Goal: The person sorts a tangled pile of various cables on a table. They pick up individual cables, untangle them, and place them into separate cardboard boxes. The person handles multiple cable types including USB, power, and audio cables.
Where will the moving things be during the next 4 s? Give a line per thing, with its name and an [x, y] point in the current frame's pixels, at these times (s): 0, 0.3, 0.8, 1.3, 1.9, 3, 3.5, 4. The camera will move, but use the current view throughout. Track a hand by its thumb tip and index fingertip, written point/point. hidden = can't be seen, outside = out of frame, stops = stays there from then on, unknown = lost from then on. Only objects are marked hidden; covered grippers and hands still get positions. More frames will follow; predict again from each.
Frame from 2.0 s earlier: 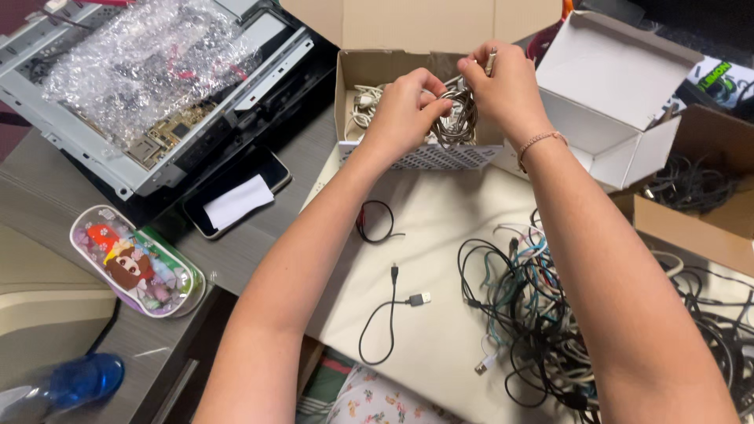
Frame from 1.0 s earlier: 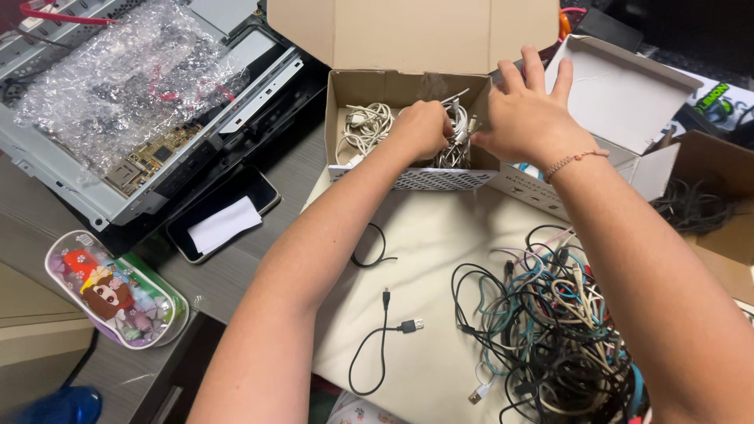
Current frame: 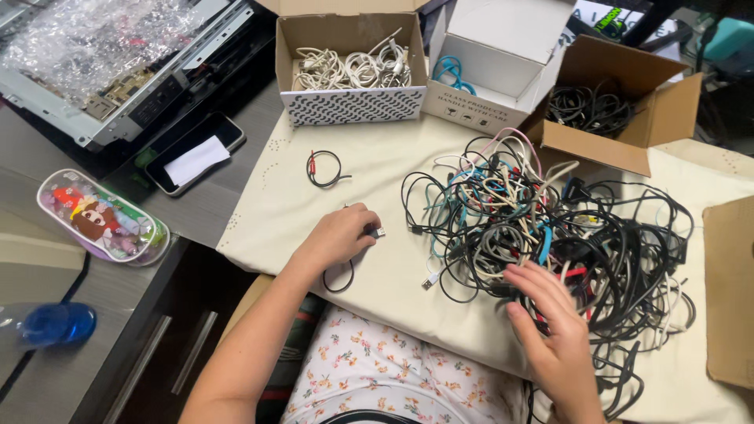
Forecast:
short black USB cable: [346, 261] [443, 277] [505, 327] [476, 279] [497, 274] [508, 278] [497, 305] [524, 301]
left hand: [371, 240]/[375, 229] [425, 271]/[416, 249] [485, 319]/[494, 352] [471, 256]/[482, 224] [482, 257]/[472, 250] [490, 239]/[508, 245] [507, 261]/[510, 283] [515, 282]/[513, 308]
right hand: [511, 305]/[505, 275] [431, 317]/[457, 256] [521, 302]/[504, 306] [469, 329]/[455, 329] [503, 295]/[501, 291] [511, 305]/[520, 293] [498, 324]/[499, 318] [525, 308]/[565, 290]

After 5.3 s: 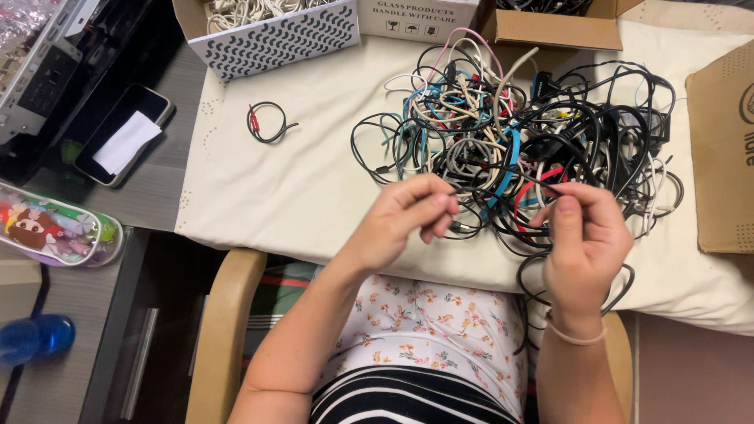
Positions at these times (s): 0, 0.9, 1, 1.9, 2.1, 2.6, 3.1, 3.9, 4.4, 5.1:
short black USB cable: [501, 183] [487, 199] [487, 197] [496, 217] [513, 213] [543, 190] [473, 177] [542, 21] outside hidden
left hand: [445, 200]/[454, 210] [486, 220]/[496, 227] [481, 213]/[484, 226] [472, 214]/[460, 217] [464, 213]/[463, 219] [451, 194]/[454, 201] [471, 174]/[476, 152] [444, 117]/[454, 91] [454, 106]/[459, 88] [443, 139]/[451, 140]
right hand: [568, 197]/[559, 191] [513, 214]/[509, 186] [509, 212]/[518, 182] [531, 202]/[538, 194] [585, 194]/[595, 194] [668, 170]/[680, 177] [497, 207]/[513, 200] [578, 43]/[580, 24] [552, 11]/[550, 10] [564, 4]/[560, 22]

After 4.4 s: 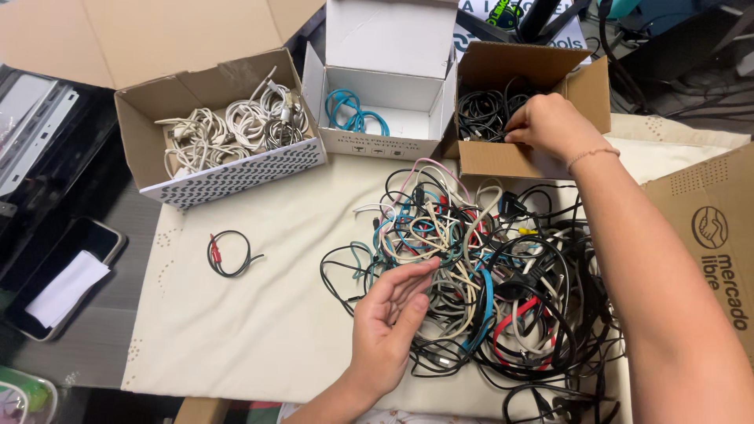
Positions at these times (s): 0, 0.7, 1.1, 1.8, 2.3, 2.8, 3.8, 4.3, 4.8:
short black cable with red plug: [230, 253] [230, 253] [230, 253] [385, 283] [444, 305] [472, 315] [491, 281] [501, 308] [530, 314]
left hand: [425, 297]/[428, 268] [415, 327]/[424, 322] [265, 278]/[259, 258] [350, 347]/[343, 336] [394, 343]/[410, 346] [420, 375]/[407, 396] [414, 350]/[427, 360] [486, 391]/[485, 410] outside
right hand: [510, 137]/[508, 133] [522, 149]/[520, 160] [411, 329]/[386, 289] [403, 357]/[393, 322] [504, 351]/[479, 343] [571, 349]/[548, 355] [602, 310]/[593, 306] [549, 335]/[545, 335] [661, 312]/[647, 307]

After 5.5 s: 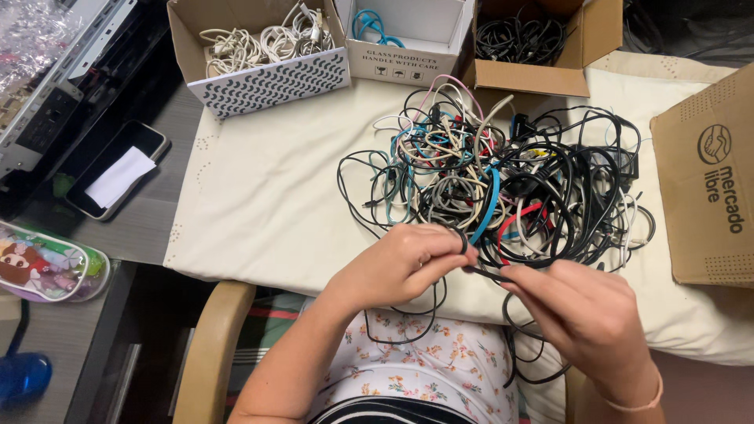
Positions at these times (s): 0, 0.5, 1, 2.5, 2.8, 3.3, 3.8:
short black cable with red plug: [483, 270] [478, 241] [473, 230] [459, 223] [461, 221] [563, 81] [551, 42]
left hand: [464, 260]/[467, 266] [472, 255]/[458, 276] [469, 229]/[475, 256] [444, 216]/[449, 230] [440, 213]/[449, 198] [437, 208]/[443, 195] [458, 205]/[459, 210]
right hand: [512, 287]/[507, 270] [491, 218]/[484, 210] [473, 236]/[474, 213] [476, 226]/[477, 216] [484, 221]/[489, 216] [581, 81]/[585, 86] [559, 28]/[563, 23]

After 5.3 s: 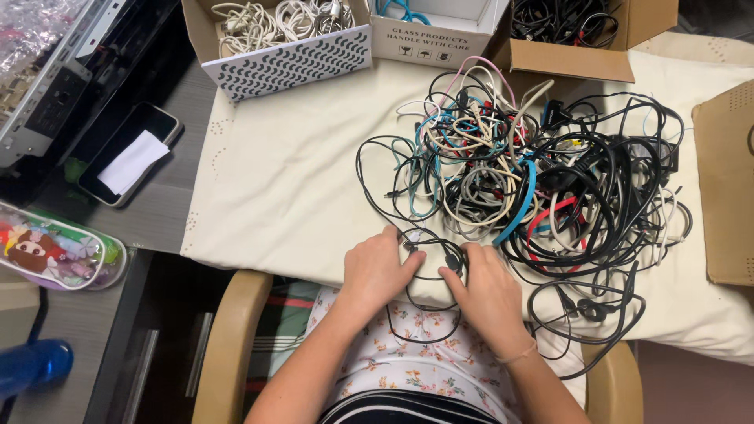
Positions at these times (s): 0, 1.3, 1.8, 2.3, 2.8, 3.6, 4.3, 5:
long black USB cable: [426, 277] [476, 120] [464, 157] [496, 201] [490, 172] [475, 168] [509, 209] [471, 181]
left hand: [421, 253]/[396, 247] [251, 118]/[273, 116] [457, 148]/[429, 163] [519, 214]/[540, 220] [511, 167]/[537, 156] [479, 161]/[496, 164] [526, 217]/[494, 236] [426, 153]/[427, 192]
right hand: [444, 270]/[462, 251] [711, 55]/[696, 65] [520, 188]/[485, 146] [540, 159]/[514, 180] [513, 222]/[515, 221] [503, 206]/[496, 203] [522, 235]/[588, 230] [534, 213]/[507, 207]

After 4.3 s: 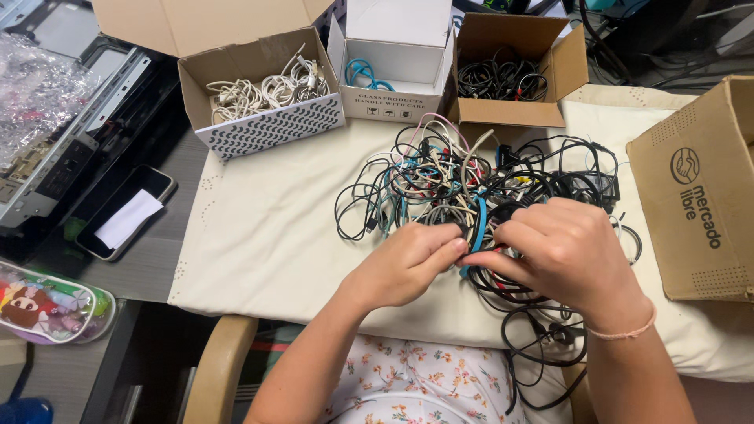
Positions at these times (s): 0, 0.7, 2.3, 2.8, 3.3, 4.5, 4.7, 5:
long black USB cable: [465, 241] [429, 219] [486, 372] [334, 236] [421, 222] [487, 220] [495, 221] [495, 224]
left hand: [464, 244]/[443, 264] [373, 196]/[373, 228] [446, 398]/[400, 384] [295, 234]/[320, 205] [438, 225]/[436, 232] [490, 207]/[482, 240] [492, 221]/[476, 256] [481, 200]/[463, 231]
right hand: [465, 261]/[518, 252] [481, 242]/[458, 238] unknown

